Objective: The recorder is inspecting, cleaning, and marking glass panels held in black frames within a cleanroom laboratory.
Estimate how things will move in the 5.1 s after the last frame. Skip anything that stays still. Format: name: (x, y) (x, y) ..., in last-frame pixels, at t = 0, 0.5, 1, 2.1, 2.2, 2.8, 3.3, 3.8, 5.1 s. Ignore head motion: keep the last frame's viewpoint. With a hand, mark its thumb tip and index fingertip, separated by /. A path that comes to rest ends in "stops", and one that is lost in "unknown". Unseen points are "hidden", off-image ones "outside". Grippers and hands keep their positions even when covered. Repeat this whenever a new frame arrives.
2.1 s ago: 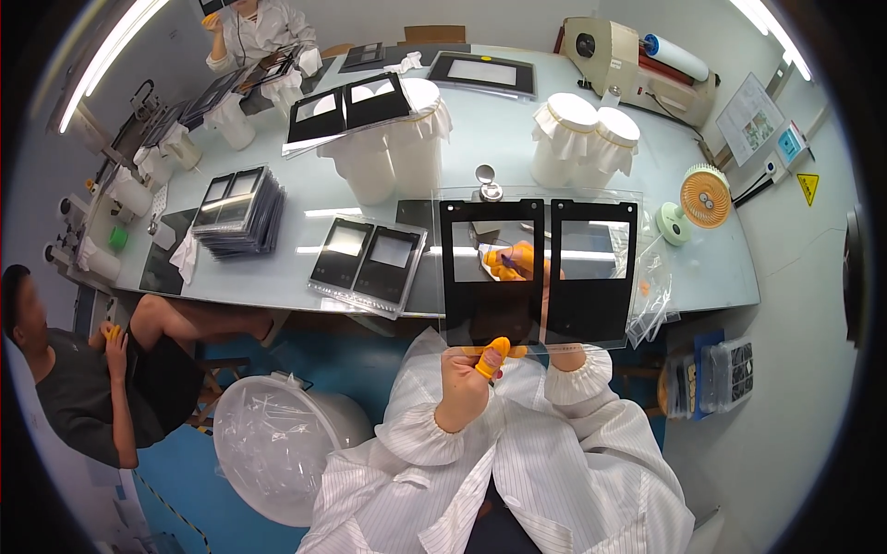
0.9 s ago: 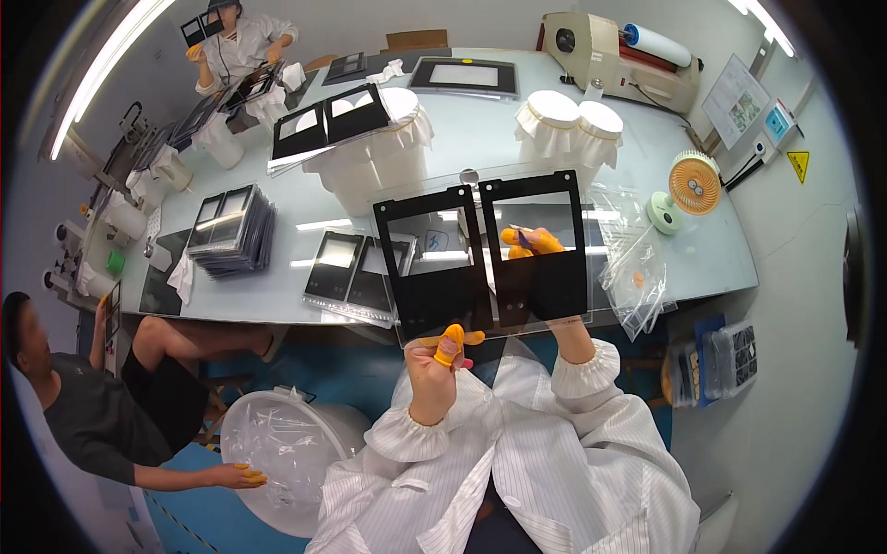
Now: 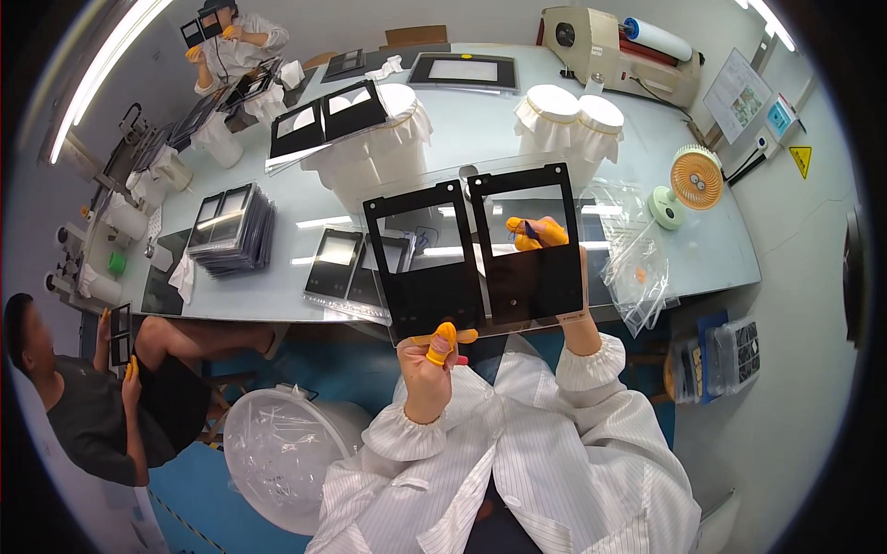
black-framed double glass panel with blue marks: (475, 249) (470, 250) (417, 220) (360, 212) (364, 209) (205, 280) (191, 339) (176, 314) (190, 231)
blue marker pen: (531, 231) (536, 231) hidden (412, 319) (415, 317) (430, 292) (433, 273) (460, 257) (445, 264)
red marker cap: (462, 360) (459, 360) (424, 336) (388, 321) (392, 319) hidden hidden hidden hidden
left hand: (440, 337)/(458, 342) (434, 339)/(450, 340) (391, 305)/(413, 309) (345, 293)/(373, 288) (351, 292)/(376, 288) (217, 342)/(224, 333) (201, 382)/(207, 373) (182, 357)/(186, 348) (191, 280)/(194, 273)
right hand: (517, 262)/(525, 234) (532, 246)/(527, 230) (518, 264)/(508, 259) (412, 334)/(398, 307) (411, 334)/(399, 301) (429, 298)/(425, 288) (436, 277)/(429, 263) (465, 264)/(456, 245) (458, 269)/(447, 250)

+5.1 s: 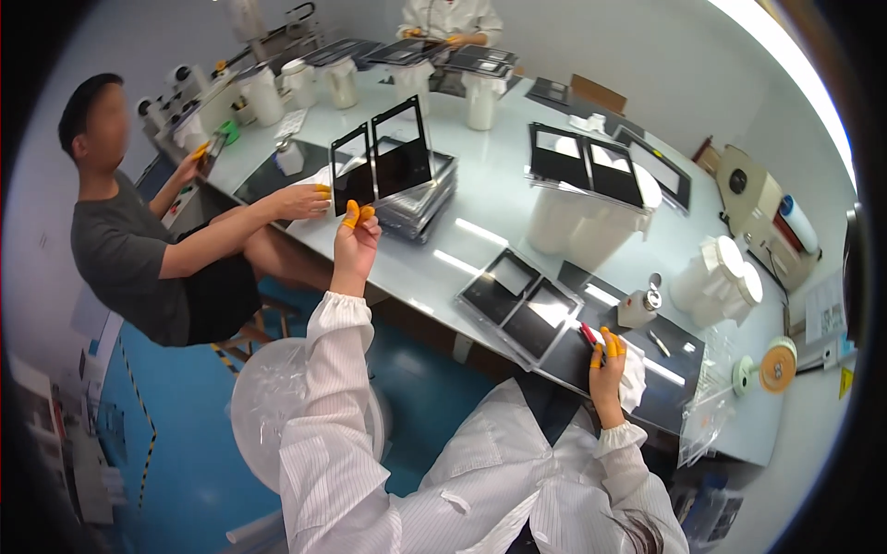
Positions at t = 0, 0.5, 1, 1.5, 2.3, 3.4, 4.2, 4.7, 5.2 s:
black-framed double glass panel with blue marks: (377, 159) (388, 160) (360, 163) (585, 191) (684, 310) (440, 229) (508, 207) stops
left hand: (347, 208)/(356, 204) (363, 212)/(373, 210) (353, 213)/(363, 212) (548, 253)/(560, 259) (596, 361)/(602, 346) (418, 288)/(411, 291) (487, 234)/(483, 231) (486, 237)/(480, 231) (496, 244)/(487, 233)
right hand: (602, 351)/(607, 332) (613, 275)/(600, 265) (593, 291)/(579, 286) (607, 312)/(588, 286) (677, 372)/(661, 365) (591, 382)/(592, 373) (592, 383)/(592, 375) unknown

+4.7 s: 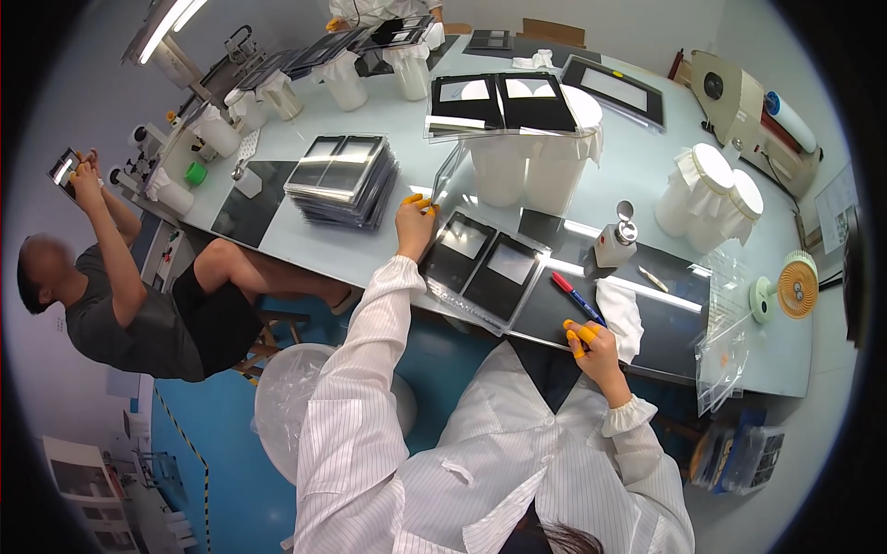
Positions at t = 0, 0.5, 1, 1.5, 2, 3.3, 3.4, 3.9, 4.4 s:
black-framed double glass panel: (480, 267) (480, 267) (480, 267) (480, 267) (480, 267) (480, 267) (480, 267) (480, 271) (443, 309)
left hand: (435, 207)/(429, 202) (446, 211)/(435, 203) (391, 219)/(388, 202) (484, 337)/(483, 290) (491, 340)/(500, 305) (510, 323)/(507, 283) (508, 327)/(503, 287) (508, 331)/(512, 291) (355, 306)/(351, 279)

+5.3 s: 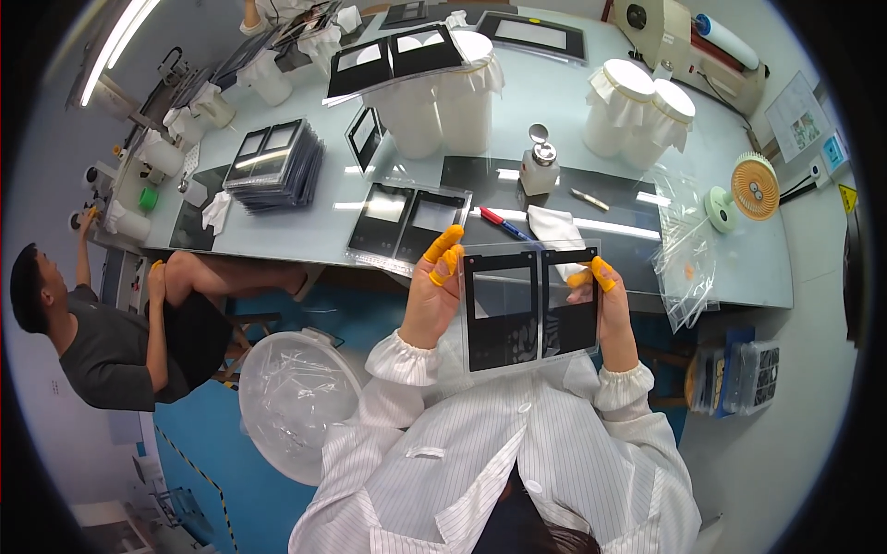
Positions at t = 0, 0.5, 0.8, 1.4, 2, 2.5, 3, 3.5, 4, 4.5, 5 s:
black-framed double glass panel: (535, 306) (536, 315) (538, 316) (552, 316) (550, 329) (531, 315) (539, 319) (461, 293) (457, 284) (531, 300) (557, 306)
clear protective film: hidden hidden hidden hidden hidden hidden hidden (531, 290) (692, 258) stops
left hand: (437, 257)/(453, 238) (472, 268)/(473, 242) (469, 270)/(475, 254) (501, 304)/(515, 292) (503, 311)/(517, 307) (484, 301)/(495, 290) (488, 301)/(500, 294) (400, 251)/(418, 264) (384, 252)/(409, 256) (437, 255)/(471, 264) (474, 244)/(493, 233)
right hand: (603, 264)/(582, 266) (604, 262)/(584, 267) (607, 265)/(585, 272) (576, 273)/(588, 237) (516, 304)/(510, 283) (512, 304)/(515, 284) (507, 300)/(514, 285) (586, 333)/(588, 326) (715, 245)/(719, 236) (571, 253)/(561, 236) (572, 274)/(562, 273)

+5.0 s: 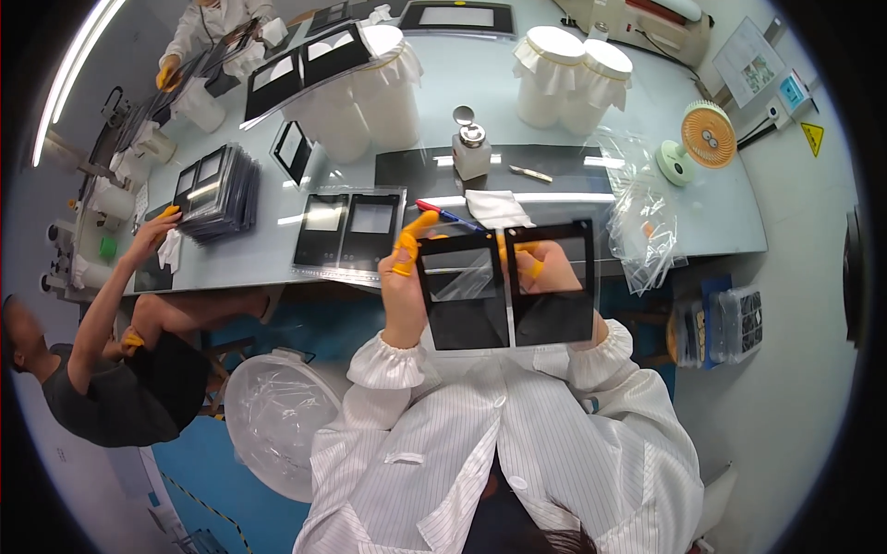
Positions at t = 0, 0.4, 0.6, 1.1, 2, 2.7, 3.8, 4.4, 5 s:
black-framed double glass panel: (506, 288) (436, 254) (437, 258) (461, 264) (466, 254) (462, 247) outside outside (316, 43)
clear protective film: (467, 274) (645, 232) (637, 224) (637, 227) hidden hidden hidden hidden hidden
left hand: (401, 244)/(422, 228) (329, 241)/(345, 220) (332, 241)/(350, 220) (342, 229)/(367, 213) (431, 359)/(438, 318) (428, 351)/(433, 325) (344, 136)/(324, 127) (300, 164)/(319, 142) (288, 206)/(310, 181)
right hand: (512, 254)/(502, 255) (681, 231)/(680, 224) (637, 231)/(643, 220) (573, 290)/(555, 289) (586, 268)/(565, 274) (586, 274)/(561, 279) (574, 245)/(548, 258) (524, 216)/(525, 197) (483, 197)/(478, 184)

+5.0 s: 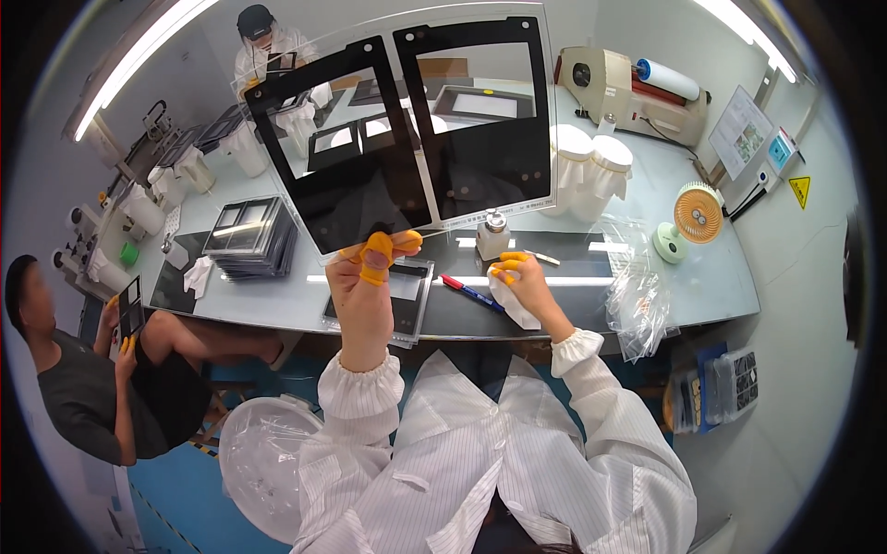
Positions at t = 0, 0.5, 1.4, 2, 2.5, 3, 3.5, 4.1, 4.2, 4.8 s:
black-framed double glass panel: (413, 136) (429, 107) (448, 78) (471, 93) (458, 92) (524, 142) (514, 143) (512, 132) (493, 129) (488, 152)
white wiping cloth: (513, 296) (504, 227) (577, 198) (758, 134) (507, 220) (712, 124) (829, 189) (787, 88) (765, 65) (742, 187)
left hand: (376, 253)/(391, 239) (364, 260)/(376, 241) (346, 289)/(350, 277) (361, 302)/(360, 285) (374, 302)/(364, 288) (379, 327)/(377, 313) (375, 323)/(376, 314) (399, 337)/(383, 323) (398, 338)/(380, 324) (380, 360)/(358, 328)
right hand: (503, 275)/(499, 263) (509, 227)/(506, 220) (585, 176)/(578, 161) (737, 188)/(707, 151) (569, 277)/(541, 220) (727, 160)/(657, 100) (806, 200)/(768, 211) (682, 199)/(702, 134) (688, 177)/(705, 116) (772, 214)/(738, 168)

